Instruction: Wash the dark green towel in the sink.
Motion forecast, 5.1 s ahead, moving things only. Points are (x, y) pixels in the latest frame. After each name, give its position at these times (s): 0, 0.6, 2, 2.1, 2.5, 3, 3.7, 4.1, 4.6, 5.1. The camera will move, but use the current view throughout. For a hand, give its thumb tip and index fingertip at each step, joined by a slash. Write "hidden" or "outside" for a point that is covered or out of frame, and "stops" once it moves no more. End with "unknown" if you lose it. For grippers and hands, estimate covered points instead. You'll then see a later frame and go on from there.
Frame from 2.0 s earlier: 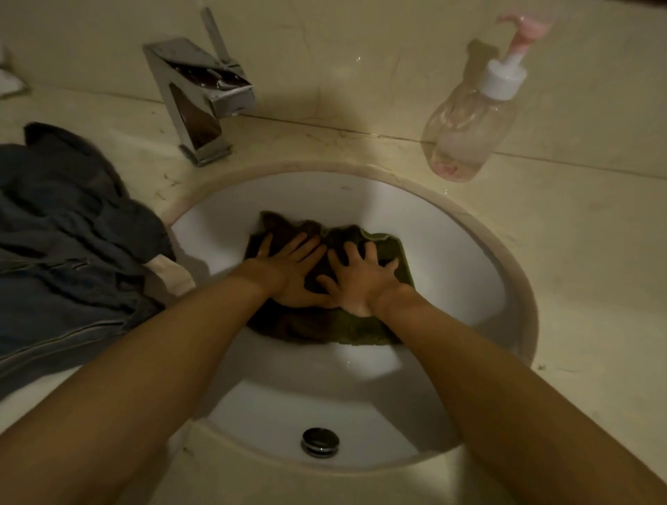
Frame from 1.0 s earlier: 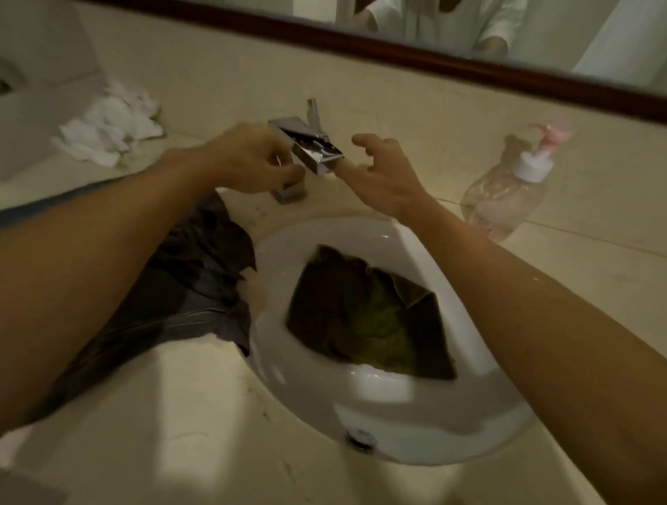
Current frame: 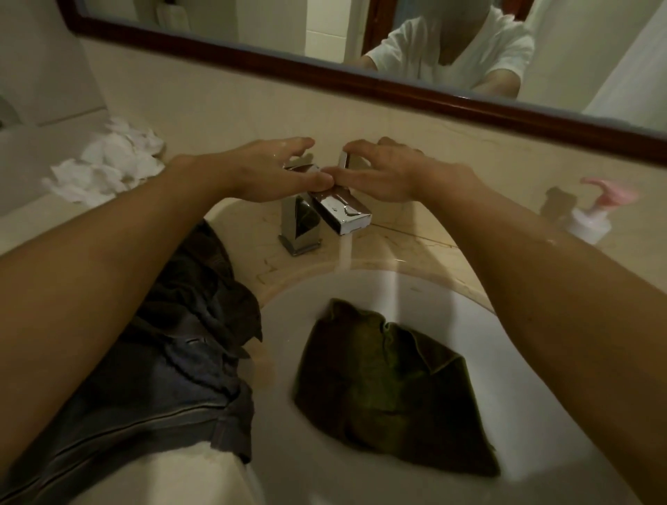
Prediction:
dark green towel: (391, 389) (391, 389) (391, 389) (391, 389) (391, 389) (391, 389) (391, 389) (391, 389) (391, 389) (416, 430)
clear soap bottle with pink pump: (584, 235) (584, 235) (498, 421) (480, 432) (442, 433) (447, 421) (554, 321) (577, 271) (579, 265) (581, 264)
left hand: (333, 176)/(315, 136) (459, 224)/(441, 165) (512, 469)/(517, 421) (498, 483)/(482, 421) (480, 478)/(442, 398) (477, 465)/(450, 403) (585, 369)/(545, 315) (590, 311)/(556, 258) (582, 312)/(536, 250) (428, 377)/(422, 351)
right hand: (324, 170)/(346, 143) (450, 239)/(452, 233) (468, 384)/(527, 302) (450, 401)/(496, 320) (420, 401)/(445, 338) (425, 393)/(459, 313) (538, 306)/(606, 247) (567, 270)/(596, 249) (583, 272)/(649, 247) (459, 380)/(475, 362)

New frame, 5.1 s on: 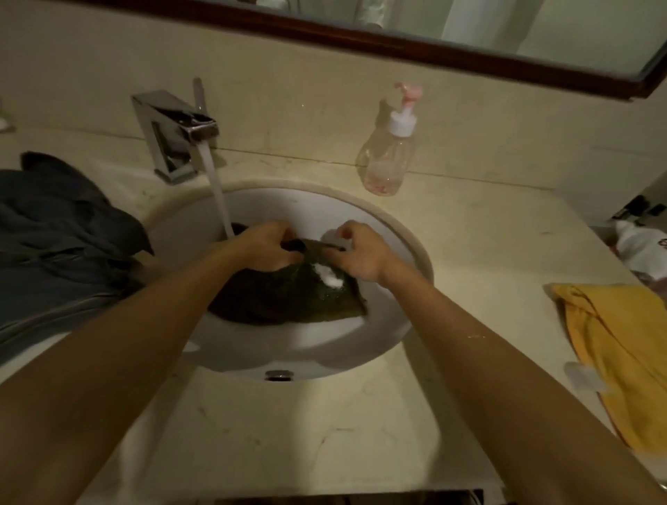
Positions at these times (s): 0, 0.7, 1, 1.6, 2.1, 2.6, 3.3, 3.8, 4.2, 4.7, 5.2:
dark green towel: (292, 286) (288, 270) (282, 269) (304, 253) (294, 275) (288, 261) (286, 262) (286, 262) (286, 262) (288, 268) (280, 269)
chrome faucet lever: (199, 95) (199, 95) (199, 95) (199, 95) (199, 95) (199, 95) (197, 93) (192, 87) (184, 86) stops
left hand: (303, 255)/(299, 240) (276, 240)/(276, 249) (284, 212)/(298, 220) (295, 196)/(294, 185) (278, 240)/(270, 222) (280, 275)/(275, 277) (171, 109)/(141, 72) (187, 122)/(174, 100) (218, 129)/(209, 117) (303, 256)/(299, 232) (270, 239)/(270, 249)
right hand: (323, 249)/(336, 237) (306, 242)/(298, 257) (286, 214)/(284, 210) (309, 199)/(300, 205) (303, 237)/(306, 225) (292, 265)/(298, 265) (182, 81)/(224, 76) (176, 108)/(201, 71) (198, 103)/(232, 88) (297, 263)/(303, 236) (294, 254)/(293, 269)

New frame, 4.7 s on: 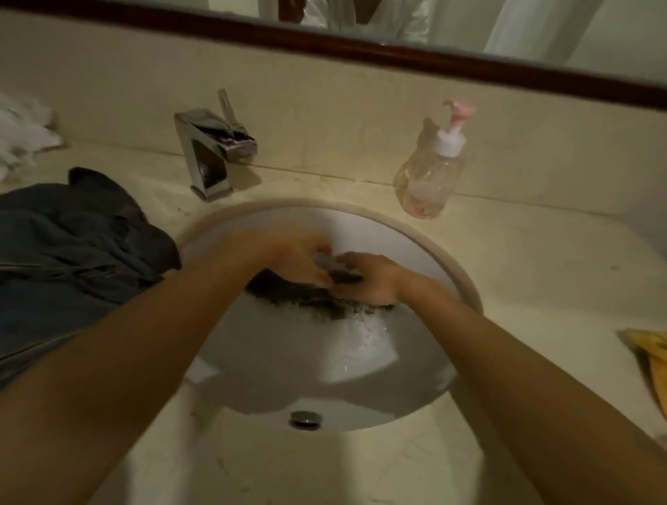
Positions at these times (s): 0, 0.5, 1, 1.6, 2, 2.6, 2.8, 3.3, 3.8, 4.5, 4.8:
dark green towel: (318, 292) (309, 292) (330, 276) (303, 285) (317, 306) (324, 278) (306, 284) (317, 286) (324, 294) (324, 293) (322, 285)
left hand: (336, 282)/(332, 255) (301, 260)/(300, 270) (330, 228)/(342, 235) (308, 225)/(319, 236) (310, 266)/(300, 250) (322, 253)/(322, 262) (311, 228)/(315, 240) (318, 222)/(332, 228) (322, 227)/(330, 235) (315, 219)/(317, 209) (321, 234)/(332, 251)
right hand: (329, 288)/(335, 259) (325, 277)/(322, 292) (338, 214)/(338, 228) (311, 220)/(313, 230) (330, 288)/(334, 282) (346, 247)/(343, 257) (308, 232)/(311, 244) (325, 220)/(323, 231) (327, 229)/(323, 234) (327, 225)/(319, 230) (327, 222)/(348, 219)

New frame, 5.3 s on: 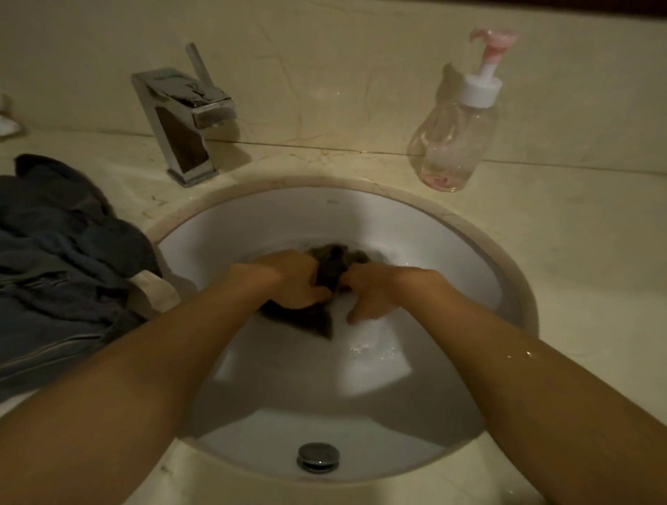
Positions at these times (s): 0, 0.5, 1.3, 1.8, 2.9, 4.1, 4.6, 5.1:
left hand: (331, 293)/(304, 290) (315, 296)/(309, 282) (327, 208)/(341, 221) (334, 203)/(349, 217) (310, 270)/(306, 270) (312, 193)/(327, 193) (318, 201)/(332, 208) (339, 318)/(319, 299)
right hand: (352, 321)/(349, 300) (322, 257)/(318, 260) (326, 211)/(312, 210) (334, 208)/(323, 210) (320, 260)/(324, 270) (321, 205)/(311, 227) (325, 198)/(321, 222) (347, 324)/(331, 268)

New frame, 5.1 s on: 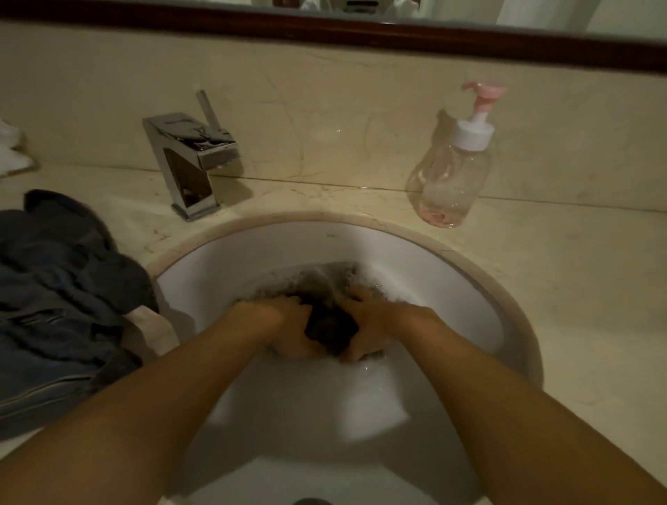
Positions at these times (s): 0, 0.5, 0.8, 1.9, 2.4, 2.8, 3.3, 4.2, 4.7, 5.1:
dark green towel: (328, 321) (337, 300) (323, 299) (353, 315) (327, 303) (329, 315) (348, 308) (322, 317) (330, 343) (324, 316)
left hand: (337, 355)/(317, 334) (342, 248)/(339, 259) (317, 224)/(331, 223) (355, 260)/(345, 240) (327, 350)/(312, 300) (340, 274)/(338, 286) (353, 235)/(358, 222) (329, 231)/(323, 215) (315, 313)/(306, 273) (309, 355)/(305, 328)
right hand: (346, 361)/(331, 302) (350, 255)/(338, 267) (315, 235)/(316, 238) (351, 262)/(352, 274) (351, 333)/(340, 303) (357, 269)/(348, 275) (355, 242)/(341, 250) (331, 244)/(320, 250) (327, 305)/(342, 293) (345, 337)/(341, 328)

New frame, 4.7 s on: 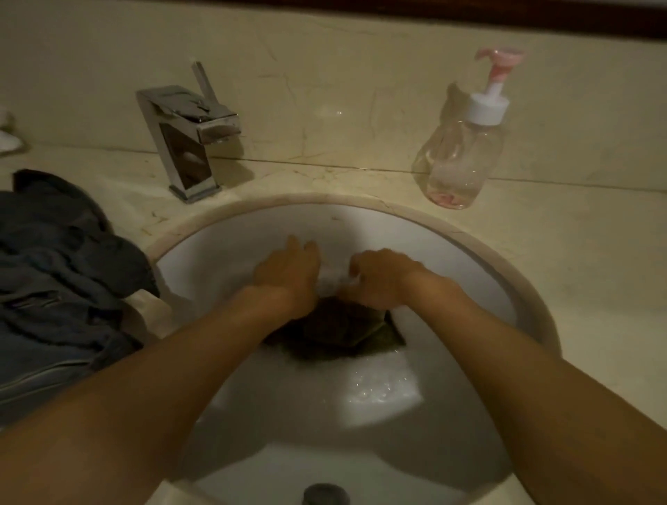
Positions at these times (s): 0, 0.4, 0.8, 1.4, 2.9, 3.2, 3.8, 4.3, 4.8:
dark green towel: (336, 328) (329, 301) (338, 272) (311, 292) (332, 288) (344, 311) (328, 295) (338, 300) (356, 301)
left hand: (320, 297)/(310, 258) (315, 341)/(309, 313) (348, 231)/(351, 242) (329, 211)/(344, 224) (320, 327)/(311, 306) (310, 317)/(309, 298) (319, 200)/(330, 207) (335, 210)/(353, 211) (353, 208)/(356, 187)
right hand: (333, 289)/(347, 277) (351, 322)/(347, 313) (368, 228)/(362, 236) (335, 218)/(323, 234) (362, 336)/(339, 294) (336, 288)/(336, 303) (332, 224)/(320, 236) (341, 215)/(333, 232) (353, 215)/(337, 227)

